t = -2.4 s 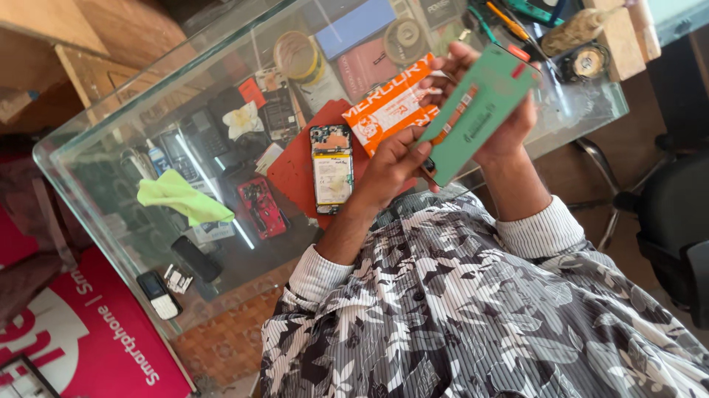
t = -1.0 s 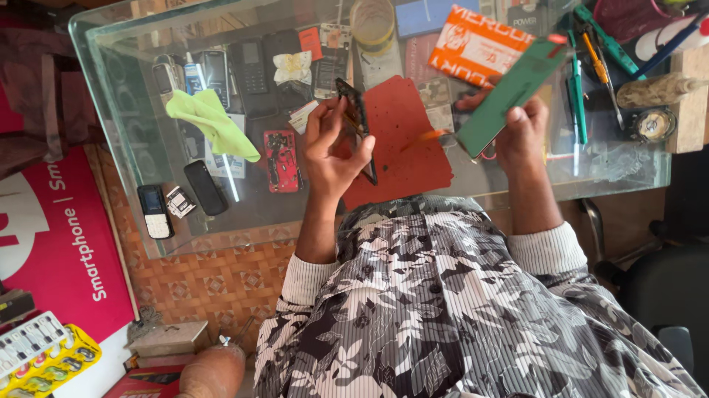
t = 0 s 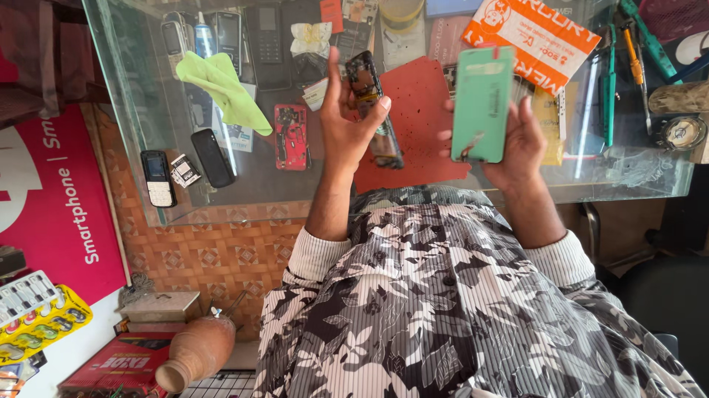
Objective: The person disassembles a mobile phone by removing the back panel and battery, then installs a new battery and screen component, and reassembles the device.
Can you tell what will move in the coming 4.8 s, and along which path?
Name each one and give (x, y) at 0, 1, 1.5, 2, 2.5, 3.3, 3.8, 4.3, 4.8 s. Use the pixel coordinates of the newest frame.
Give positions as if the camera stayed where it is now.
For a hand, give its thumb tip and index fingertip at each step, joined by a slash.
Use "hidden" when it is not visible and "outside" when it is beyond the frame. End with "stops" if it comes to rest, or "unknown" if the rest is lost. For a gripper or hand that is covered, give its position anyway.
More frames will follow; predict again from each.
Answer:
opened smartphone body: (373, 108) (385, 122) (386, 126) (382, 122) (352, 136) (365, 133) (407, 134) (419, 121) (392, 113)
replacement screen with green backing: (483, 104) (429, 109) (429, 109) (429, 109) (429, 109) (462, 102) (495, 135) (654, 76) (573, 101)
white and yellow phone battery: (379, 124) (396, 139) (399, 147) (401, 149) (537, 92) (523, 81) stops
left hand: (384, 103)/(331, 54) (365, 109)/(366, 90) (372, 111)/(374, 96) (363, 107)/(366, 97) (374, 116)/(316, 92) (350, 111)/(354, 83) (389, 124)/(386, 89) (387, 127)/(384, 70) (372, 133)/(359, 75)
right hand: (526, 98)/(473, 85) (414, 136)/(427, 124) (419, 137)/(431, 141) (428, 140)/(436, 146) (571, 74)/(582, 79) (430, 154)/(467, 110) (452, 153)/(466, 135) (591, 113)/(540, 73) (503, 164)/(577, 100)

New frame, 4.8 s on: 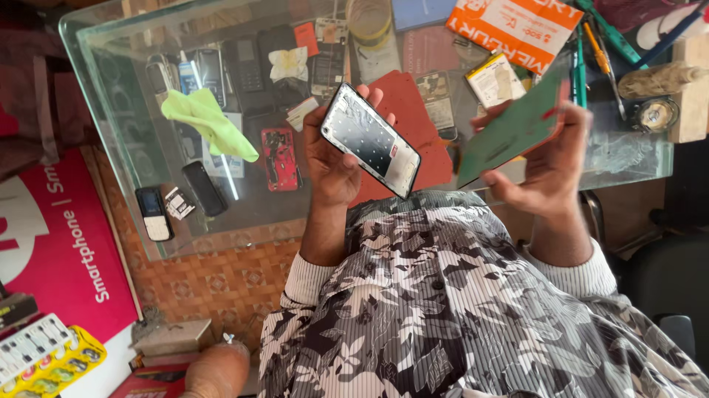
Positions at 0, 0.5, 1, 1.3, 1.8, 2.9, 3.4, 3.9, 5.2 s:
opened smartphone body: (370, 139) (362, 141) (368, 139) (369, 139) (385, 140) (401, 140) (381, 122) (394, 129) (404, 100)
replacement screen with green backing: (515, 127) (490, 152) (485, 150) (480, 151) (478, 145) (380, 154) (367, 126) (385, 133) (405, 102)
red work mat: (399, 137) (399, 137) (399, 137) (399, 137) (382, 132) (370, 135) stops
left hand: (355, 160)/(334, 107) (347, 158)/(318, 102) (357, 166)/(328, 102) (363, 168)/(331, 103) (391, 176)/(364, 109) (411, 173)/(385, 103) (360, 97)/(349, 66) (346, 97)/(372, 78) (322, 110)/(331, 72)
right hand: (486, 173)/(546, 104) (482, 201)/(539, 132) (479, 197)/(525, 124) (479, 197)/(523, 124) (482, 190)/(527, 111) (411, 206)/(411, 130) (417, 169)/(422, 149) (433, 152)/(436, 148) (428, 149)/(439, 123)

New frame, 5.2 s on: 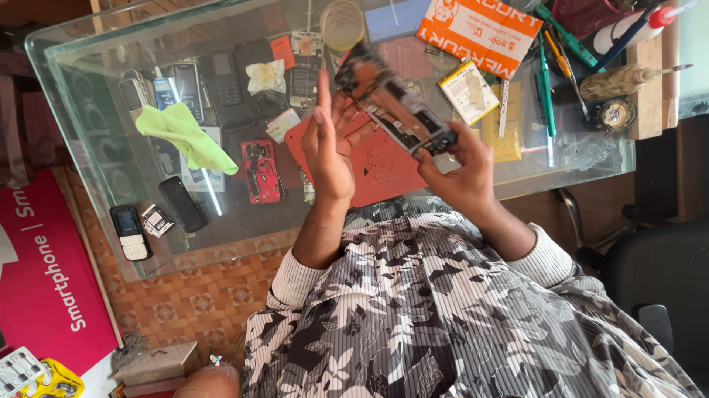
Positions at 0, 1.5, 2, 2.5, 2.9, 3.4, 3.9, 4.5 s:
opened smartphone body: (397, 102) (466, 157) (475, 167) (484, 175) (482, 157) (462, 173) (460, 181) (452, 178)
replacement screen with green backing: (397, 104) (466, 152) (475, 163) (484, 171) (483, 153) hidden hidden hidden
left hand: (314, 111)/(324, 73) (438, 182)/(443, 154) (447, 190)/(455, 162) (448, 193)/(463, 167) (449, 176)/(452, 151) (456, 161)/(468, 142) (462, 172)/(464, 166) (462, 167)/(461, 153)
right hand: (421, 151)/(432, 124) (453, 175)/(482, 133) (462, 180)/(492, 144) (469, 195)/(498, 152) (470, 169)/(495, 139) (483, 169)/(483, 168) (497, 170)/(490, 162) (488, 160)/(480, 151)

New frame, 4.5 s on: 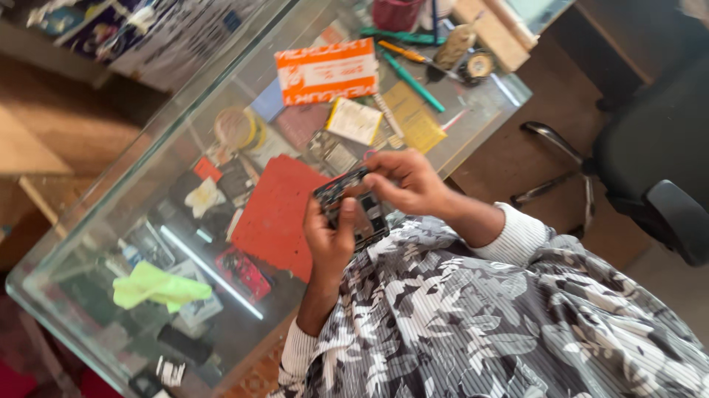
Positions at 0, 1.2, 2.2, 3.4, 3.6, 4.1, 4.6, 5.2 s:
opened smartphone body: (351, 210) (277, 222) (261, 213) (309, 207) (314, 203) (301, 211) (284, 231) (303, 229)
replacement screen with green backing: hidden hidden hidden hidden hidden hidden (284, 233) (303, 232)
white and yellow phone battery: (353, 121) (346, 113) (289, 222) (323, 217) (325, 213) (317, 220) hidden hidden
left hand: (350, 198)/(345, 186) (252, 230)/(249, 194) (271, 211)/(251, 182) (320, 218)/(315, 198) (323, 216)/(315, 195) (307, 212)/(303, 188) (249, 241)/(236, 197) (288, 220)/(280, 214)
right hand: (369, 179)/(359, 174) (351, 124)/(357, 105) (308, 252)/(283, 228) (323, 194)/(319, 179) (325, 193)/(326, 177) (310, 194)/(311, 172) (315, 235)/(293, 227) (321, 222)/(322, 221)

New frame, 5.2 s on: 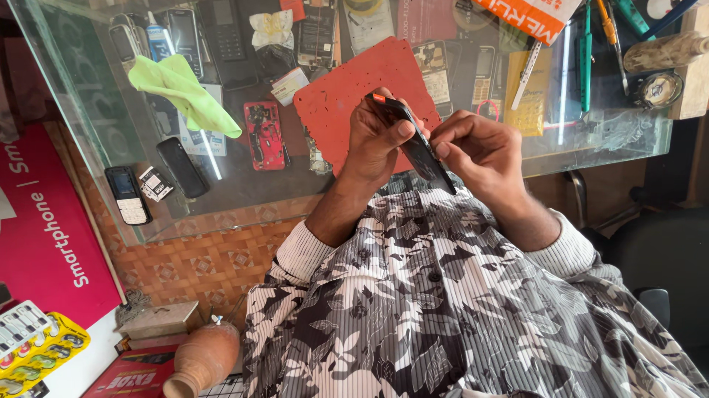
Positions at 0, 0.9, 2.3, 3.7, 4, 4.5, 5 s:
opened smartphone body: (414, 143) (415, 104) (423, 109) (428, 117) (428, 122) (428, 126) (431, 127)
replacement screen with green backing: (412, 145) (414, 106) (422, 110) (427, 118) (427, 123) (427, 127) (430, 128)
metal tweezers: (526, 75) (563, 108) (508, 119) (552, 130) (555, 138) (554, 145) (553, 150)
left hand: (409, 123)/(397, 112) (401, 74)/(400, 67) (419, 78)/(418, 76) (413, 88)/(412, 73) (410, 93)/(411, 84) (410, 100)/(413, 91) (415, 104)/(416, 95)
right hand: (440, 146)/(439, 146) (545, 108)/(555, 107) (470, 110)/(481, 110) (469, 125)/(477, 122) (468, 131)/(479, 125) (468, 138)/(479, 132) (469, 143)/(481, 137)

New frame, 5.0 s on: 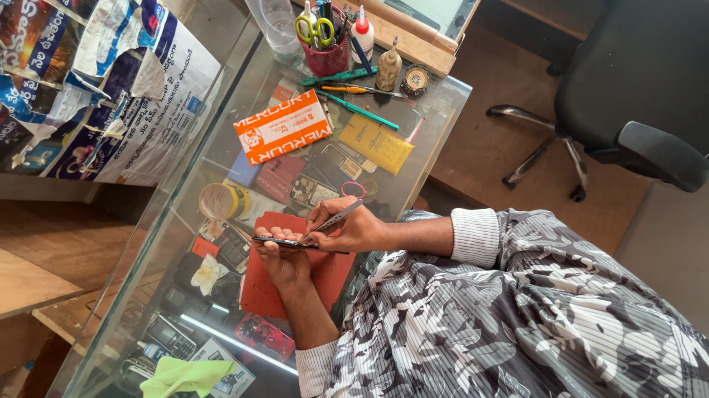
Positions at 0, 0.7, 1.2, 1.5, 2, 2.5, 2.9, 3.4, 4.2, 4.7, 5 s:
opened smartphone body: (297, 244) (302, 240) (304, 236) (304, 235) (292, 228) (280, 223) (274, 227) (263, 247) (276, 251) (270, 242) (273, 242)
replacement screen with green backing: (297, 245) (302, 241) (304, 237) (304, 236) (292, 228) (280, 223) (274, 227) (263, 247) (276, 251) (270, 242) (273, 242)
metal tweezers: (333, 219) (340, 217) (336, 214) (328, 215) (322, 193) (272, 181) (274, 186) stops
left hand: (270, 245)/(268, 237) (275, 237)/(272, 229) (278, 232)/(271, 222) (278, 230)/(272, 223) (264, 218)/(265, 214) (259, 219)/(251, 208) (251, 222)/(244, 209) (225, 265)/(208, 241) (226, 300)/(206, 256) (215, 300)/(240, 224) (221, 288)/(247, 226)
right hand: (316, 239)/(320, 229) (321, 235)/(325, 225) (319, 229)/(326, 224) (320, 225)/(323, 219) (316, 186)/(320, 181) (311, 196)/(291, 176) (297, 217)/(290, 213) (302, 248)/(298, 245) (319, 250)/(310, 240) (311, 245)/(317, 245) (313, 243)/(334, 246)

